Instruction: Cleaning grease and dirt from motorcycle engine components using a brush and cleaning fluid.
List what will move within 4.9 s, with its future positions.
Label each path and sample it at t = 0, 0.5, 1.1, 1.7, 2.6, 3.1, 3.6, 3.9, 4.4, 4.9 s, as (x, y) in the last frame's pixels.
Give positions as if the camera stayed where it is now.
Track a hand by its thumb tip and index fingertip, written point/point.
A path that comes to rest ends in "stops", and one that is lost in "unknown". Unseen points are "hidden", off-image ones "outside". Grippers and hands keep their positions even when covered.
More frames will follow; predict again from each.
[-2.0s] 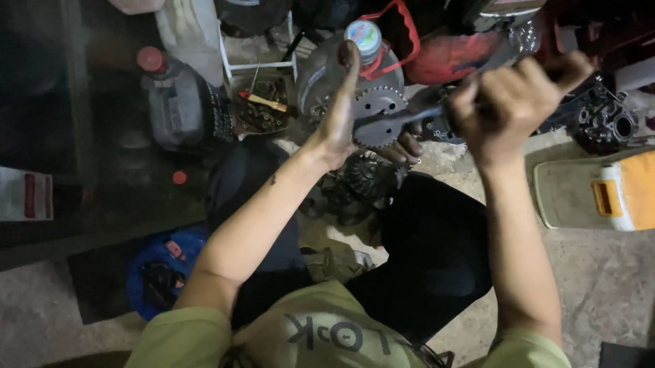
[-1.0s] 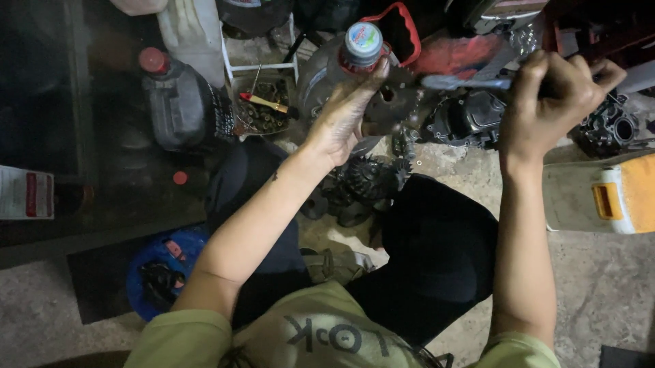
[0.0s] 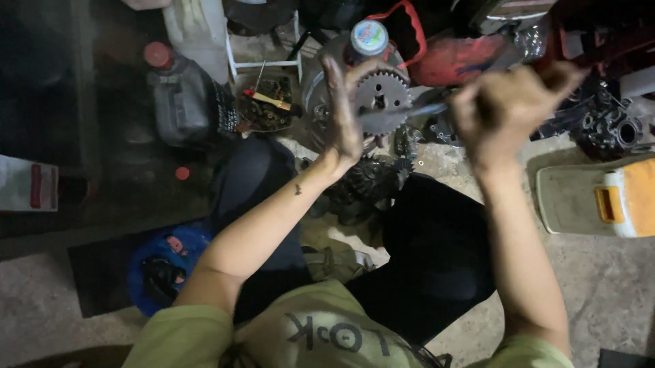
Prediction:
grey-blue toothbrush: (430, 108) (465, 104) (461, 102) (458, 89) (453, 99) (518, 105) (549, 114) (553, 123) (559, 125) (546, 69)
flat steel sprocket: (381, 101) (376, 101) (371, 99) (381, 110) (370, 102) (343, 141) (355, 180) (362, 163) (373, 173) (371, 168)
left hand: (329, 85)/(379, 60) (317, 74)/(391, 81) (352, 66)/(382, 52) (327, 84)/(341, 53) (317, 79)/(349, 52) (348, 154)/(353, 148) (352, 183)/(349, 178) (364, 165)/(360, 157) (361, 170)/(368, 162) (361, 164)/(362, 139)
right hand: (482, 84)/(477, 112) (526, 74)/(525, 111) (522, 80)/(520, 109) (516, 63)/(510, 100) (498, 90)/(495, 116) (581, 86)/(563, 119) (594, 116)/(575, 123) (607, 121)/(592, 142) (613, 120)/(601, 145) (561, 84)/(566, 72)

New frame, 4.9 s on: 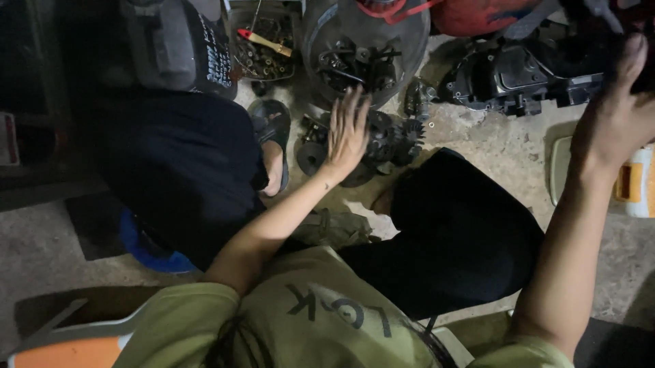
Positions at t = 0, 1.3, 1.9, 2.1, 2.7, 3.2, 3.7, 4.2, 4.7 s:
grey-blue toothbrush: (614, 22) (418, 88) (407, 72) (408, 58) (403, 54) (405, 46) (407, 25) outside outside
flanged metal engine part with domed stub: hidden hidden hidden hidden hidden hidden hidden (357, 91) (374, 102)
clear plastic jug with red handle: (365, 46) (368, 72) (374, 74) (382, 64) (392, 53) (412, 33) (422, 20) (444, 38) (576, 53)
left hand: (366, 126)/(369, 98) (355, 167)/(364, 136) (372, 148)/(370, 134) (369, 122)/(372, 127) (408, 92)/(409, 100) (407, 58)/(408, 68) (383, 45)/(383, 43) (367, 91)/(366, 97) (370, 103)/(370, 116)
right hand: (629, 45)/(641, 28) (405, 108)/(431, 59) (400, 86)/(424, 61) (407, 73)/(429, 50) (402, 68)/(423, 43) (405, 60)/(427, 32) (402, 40)/(424, 25) outside outside

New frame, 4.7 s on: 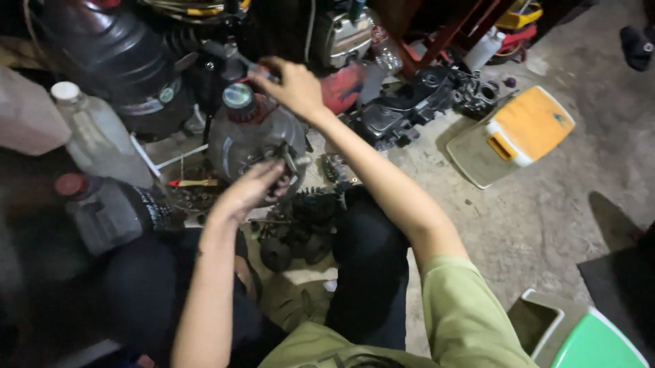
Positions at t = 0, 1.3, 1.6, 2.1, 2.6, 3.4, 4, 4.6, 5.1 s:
grey-blue toothbrush: (251, 65) (453, 124) (493, 110) (414, 124) (424, 124) (431, 98) (453, 106) (419, 113) (404, 124)
flanged metal engine part with domed stub: (290, 164) (383, 154) (382, 146) (364, 122) (348, 127) (378, 124) (396, 132) (339, 123) (334, 120)
left hand: (286, 166)/(290, 174) (371, 134)/(367, 169) (372, 131)/(375, 166) (354, 130)/(354, 154) (333, 116)/(341, 147) (348, 122)/(365, 151) (349, 117)/(377, 112) (308, 107)/(345, 113) (315, 104)/(341, 133)
right hand: (253, 73)/(263, 64) (491, 112)/(493, 141) (528, 103)/(500, 121) (468, 108)/(462, 142) (465, 107)/(468, 139) (402, 113)/(406, 110) (401, 119)/(408, 106) (447, 114)/(457, 149) (426, 132)/(439, 132)

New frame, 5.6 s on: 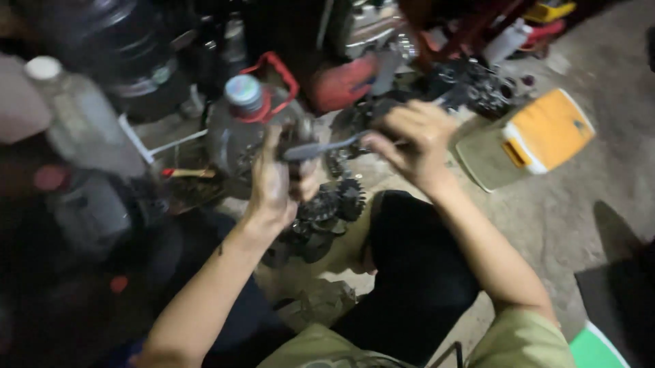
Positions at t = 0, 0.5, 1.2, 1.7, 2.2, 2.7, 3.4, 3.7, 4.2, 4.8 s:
grey-blue toothbrush: (344, 143) (392, 143) (399, 157) (388, 156) (396, 150) (344, 152) (359, 131) (354, 137) (359, 110) (343, 115)
flanged metal engine part with domed stub: (292, 146) (314, 152) (333, 163) (330, 165) (330, 163) (308, 152) (293, 141) (283, 142) (291, 140) (285, 137)
left hand: (280, 113)/(304, 150) (303, 118)/(313, 163) (328, 129)/(336, 158) (323, 132)/(336, 164) (321, 136)/(330, 158) (293, 133)/(313, 140) (270, 122)/(300, 121) (267, 117)/(293, 144) (265, 120)/(292, 128) (251, 120)/(280, 126)
right hand: (362, 135)/(374, 131) (402, 138)/(417, 135) (408, 155)/(423, 146) (402, 150)/(410, 139) (403, 146)/(412, 134) (362, 142)/(373, 132) (369, 125)/(375, 126) (359, 128)/(371, 137) (365, 108)/(377, 113) (354, 107)/(371, 125)

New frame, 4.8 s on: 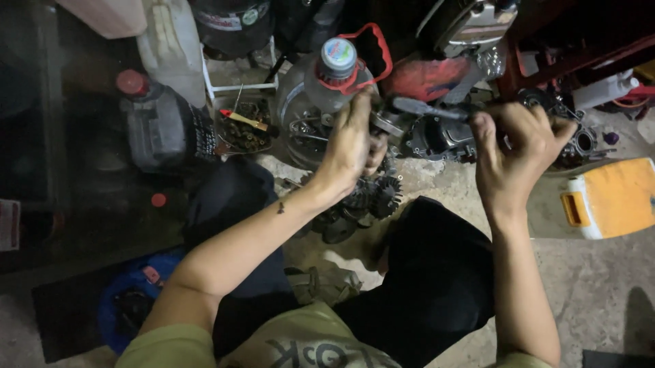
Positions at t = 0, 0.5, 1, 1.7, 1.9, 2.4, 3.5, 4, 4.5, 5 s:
grey-blue toothbrush: (455, 116) (493, 102) (455, 124) (453, 130) (474, 128) (439, 119) (467, 115) (425, 124) (417, 113) (425, 117)
flanged metal engine part with domed stub: (387, 121) (379, 109) (387, 118) (374, 137) (367, 137) (360, 127) (367, 124) (369, 116) (370, 115) (369, 107)
left hand: (363, 94)/(384, 108) (359, 85)/(382, 102) (372, 92)/(384, 114) (378, 105)/(373, 137) (369, 101)/(359, 127) (365, 103)/(377, 127) (361, 93)/(378, 94) (357, 88)/(375, 111) (355, 91)/(369, 124) (353, 86)/(368, 122)
right hand: (475, 110)/(479, 134) (512, 110)/(500, 118) (472, 124)/(478, 130) (465, 126)/(485, 123) (497, 119)/(504, 133) (451, 120)/(469, 121) (478, 114)/(481, 119) (445, 121)/(463, 126) (432, 106)/(443, 116) (439, 113)/(452, 128)

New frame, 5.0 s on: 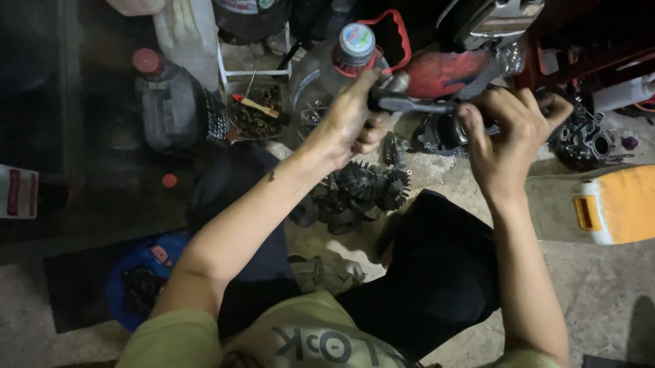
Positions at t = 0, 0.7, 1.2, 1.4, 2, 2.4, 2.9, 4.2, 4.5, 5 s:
grey-blue toothbrush: (442, 108) (446, 115) (440, 131) (449, 130) (447, 141) (441, 143) (439, 143) (441, 141) (449, 140) (457, 124)
flanged metal engine part with domed stub: (385, 96) (377, 98) (385, 115) (378, 114) (387, 128) (386, 130) (385, 128) (396, 131) (397, 128) (391, 125)
left hand: (370, 73)/(383, 111) (373, 71)/(386, 105) (386, 87)/(395, 104) (384, 83)/(395, 103) (393, 92)/(398, 125) (395, 95)/(396, 125) (392, 94)/(395, 123) (397, 107)/(399, 134) (397, 109)/(380, 142) (395, 105)/(396, 137)
right hand: (458, 105)/(469, 121) (464, 113)/(467, 122) (457, 125)/(462, 129) (462, 128)/(465, 127) (461, 142)/(472, 136) (455, 137)/(471, 144) (453, 138)/(466, 144) (472, 144)/(491, 138) (483, 137)/(491, 134) (478, 129)/(487, 122)

